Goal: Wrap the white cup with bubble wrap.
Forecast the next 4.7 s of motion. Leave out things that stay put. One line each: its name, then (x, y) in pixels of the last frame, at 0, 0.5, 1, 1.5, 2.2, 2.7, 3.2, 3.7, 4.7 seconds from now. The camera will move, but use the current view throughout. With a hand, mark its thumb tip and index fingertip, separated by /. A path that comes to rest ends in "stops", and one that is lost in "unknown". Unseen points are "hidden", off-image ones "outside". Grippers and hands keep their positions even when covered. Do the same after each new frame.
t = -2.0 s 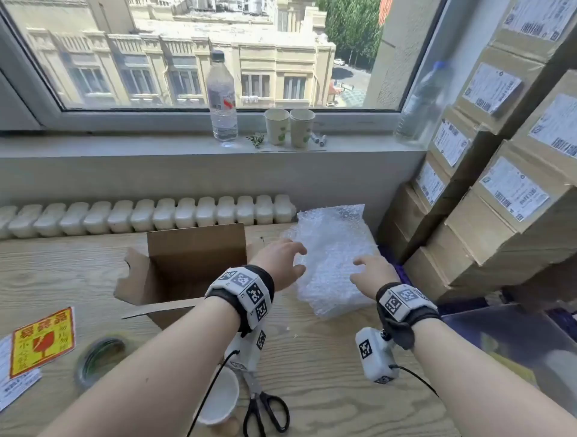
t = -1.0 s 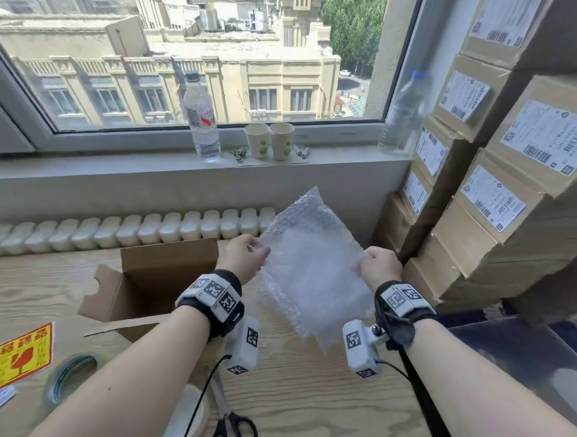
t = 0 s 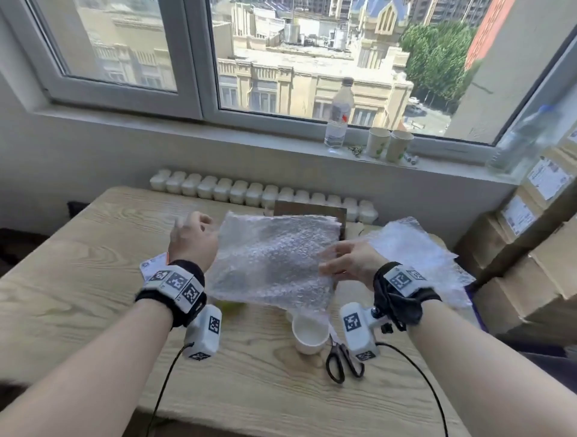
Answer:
bubble wrap pouch: (272, 261) (258, 306) (269, 314) (269, 324) (283, 320) (286, 329) (265, 336) (279, 337) (263, 353)
white cup: (310, 332) (310, 332) (310, 332) (310, 332) (339, 299) (311, 308) (284, 333) (277, 334) (277, 334)
left hand: (211, 232)/(211, 224) (277, 288)/(267, 290) (290, 311)/(283, 293) (259, 311)/(259, 307) (279, 303)/(278, 305) (299, 302)/(300, 302) (284, 312)/(286, 313) (287, 304)/(283, 284) (261, 301)/(253, 310)
right hand: (319, 271)/(320, 258) (299, 305)/(275, 292) (283, 293)/(284, 289) (326, 306)/(325, 309) (355, 290)/(356, 294) (326, 305)/(327, 306) (304, 321)/(304, 330) (303, 339)/(314, 339) (306, 313)/(311, 347)

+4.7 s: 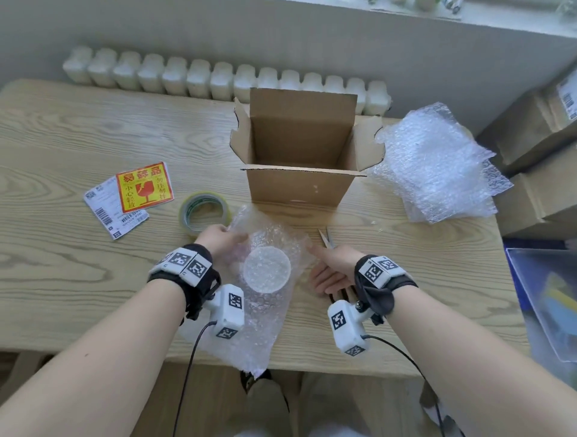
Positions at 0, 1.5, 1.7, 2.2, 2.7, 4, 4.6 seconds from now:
bubble wrap pouch: (257, 288) (286, 255) (291, 247) (305, 243) (304, 248) (298, 250) (281, 271)
white cup: (266, 269) (290, 283) (293, 269) (301, 281) (315, 279) (271, 261) (257, 272)
left hand: (248, 232)/(240, 242) (271, 219)/(270, 227) (277, 219)/(273, 229) (287, 201)/(291, 219) (291, 215)/(266, 220) (266, 267)/(264, 245) (244, 281)/(240, 261)
right hand: (304, 243)/(311, 278) (329, 222)/(323, 222) (333, 218)/(333, 215) (311, 253)/(308, 254) (329, 235)/(332, 251) (334, 230)/(362, 231) (336, 264)/(334, 259)

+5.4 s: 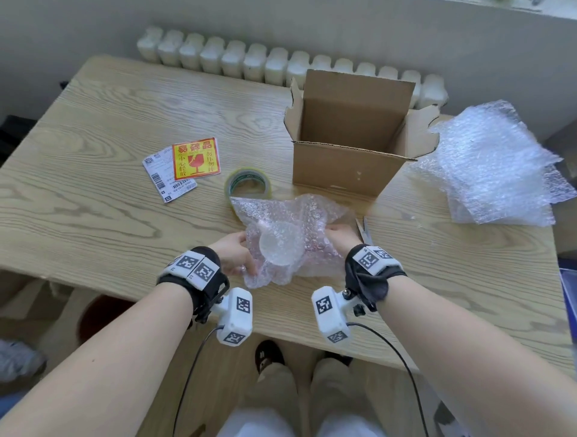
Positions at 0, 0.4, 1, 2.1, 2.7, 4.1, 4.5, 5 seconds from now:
bubble wrap pouch: (290, 239) (282, 240) (279, 238) (297, 238) (310, 244) (299, 241) (294, 239) (301, 230)
white cup: (281, 242) (277, 243) (262, 243) (281, 247) (293, 254) (294, 260) (292, 263) (299, 259)
left hand: (251, 276)/(263, 239) (249, 280)/(251, 237) (262, 237)/(251, 245) (279, 200)/(259, 217) (300, 231)/(274, 227) (295, 228)/(288, 232) (277, 235)/(273, 239) (284, 223)/(280, 228)
right hand: (324, 233)/(321, 243) (310, 232)/(313, 236) (320, 229)/(319, 232) (365, 220)/(380, 240) (372, 233)/(373, 235) (317, 244)/(317, 254) (329, 248)/(326, 253) (318, 227)/(324, 233)

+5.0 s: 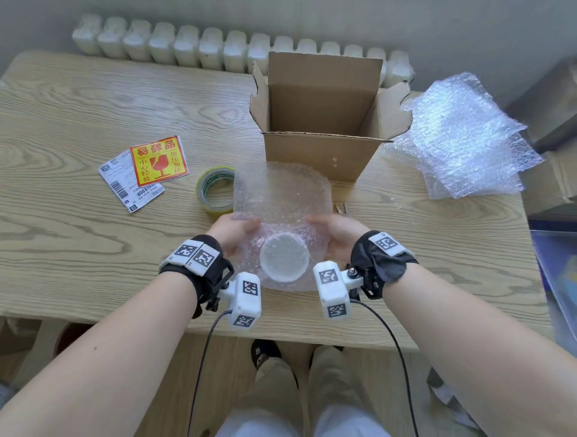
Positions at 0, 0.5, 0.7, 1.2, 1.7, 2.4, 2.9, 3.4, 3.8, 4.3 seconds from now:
bubble wrap pouch: (282, 225) (299, 199) (302, 203) (297, 219) (306, 238) (308, 217) (318, 207) (321, 209) (314, 225) (310, 216)
white cup: (284, 256) (297, 233) (298, 236) (298, 240) (306, 243) (313, 199) (316, 189) (320, 197) (313, 239) (310, 225)
left hand: (263, 220)/(261, 226) (274, 197)/(275, 202) (278, 202)/(274, 205) (259, 216)/(260, 226) (299, 238)/(316, 210) (313, 200)/(321, 204) (324, 199)/(323, 197) (322, 183)/(309, 183) (306, 236)/(285, 202) (278, 210)/(274, 209)
right hand: (299, 221)/(306, 226) (329, 204)/(328, 200) (319, 205)/(324, 205) (325, 207)/(334, 217) (324, 228)/(333, 234) (368, 182)/(339, 210) (355, 190)/(345, 197) (350, 231)/(342, 189) (353, 218)/(334, 203) (359, 202)/(332, 197)

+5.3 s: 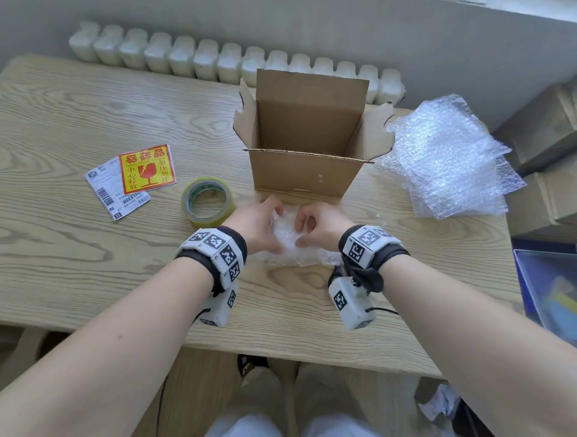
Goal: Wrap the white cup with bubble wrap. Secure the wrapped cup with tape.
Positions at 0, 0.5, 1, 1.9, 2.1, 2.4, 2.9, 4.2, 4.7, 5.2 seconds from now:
roll of clear yellowish tape: (207, 201) (210, 199) (232, 185) (280, 179) (266, 184) (212, 242) (233, 261) (235, 265) (259, 253) (262, 254)
left hand: (283, 248)/(281, 213) (222, 222)/(218, 209) (238, 170)/(230, 181) (284, 166)/(285, 177) (281, 167)/(283, 163) (232, 224)/(232, 231) (251, 217)/(248, 234) (253, 221)/(244, 238) (278, 213)/(271, 229) (281, 223)/(266, 236)
right hand: (296, 245)/(298, 232) (290, 228)/(289, 224) (293, 189)/(283, 184) (310, 153)/(312, 160) (314, 159)/(313, 166) (353, 149)/(353, 155) (303, 221)/(285, 219) (276, 236)/(290, 210) (274, 233)/(291, 210) (279, 233)/(287, 215)

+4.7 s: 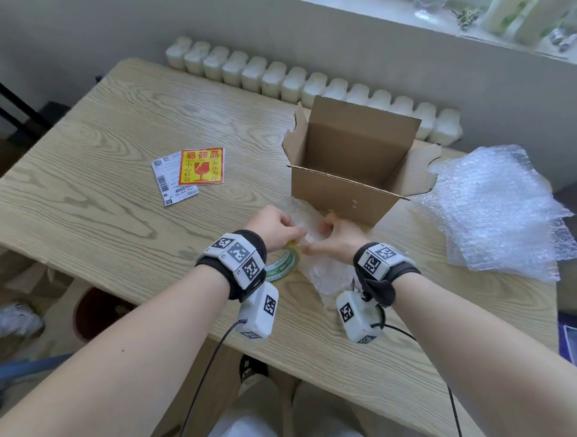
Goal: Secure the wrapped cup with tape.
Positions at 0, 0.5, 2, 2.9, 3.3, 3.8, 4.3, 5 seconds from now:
bubble wrap pouch: (320, 257) (316, 255) (294, 258) (290, 259) (295, 262) (330, 256) (333, 257) (339, 257)
white cup: (320, 255) (317, 255) (294, 259) (290, 262) (294, 265) (328, 256) (332, 255) (339, 258)
roll of clear yellowish tape: (280, 262) (283, 264) (233, 284) (249, 280) (248, 279) (271, 266) (286, 271) (291, 279)
left hand: (306, 229)/(296, 242) (307, 240)/(290, 248) (255, 258)/(237, 270) (265, 263)/(254, 267) (267, 257)/(258, 265) (291, 243)/(291, 249) (311, 246)/(301, 252) (315, 253)/(308, 255)
right hand: (298, 247)/(319, 229) (303, 248)/(315, 233) (297, 242)/(293, 243) (266, 262)/(293, 237) (277, 256)/(293, 242) (322, 242)/(330, 241) (331, 246)/(332, 240) (325, 244)/(335, 239)

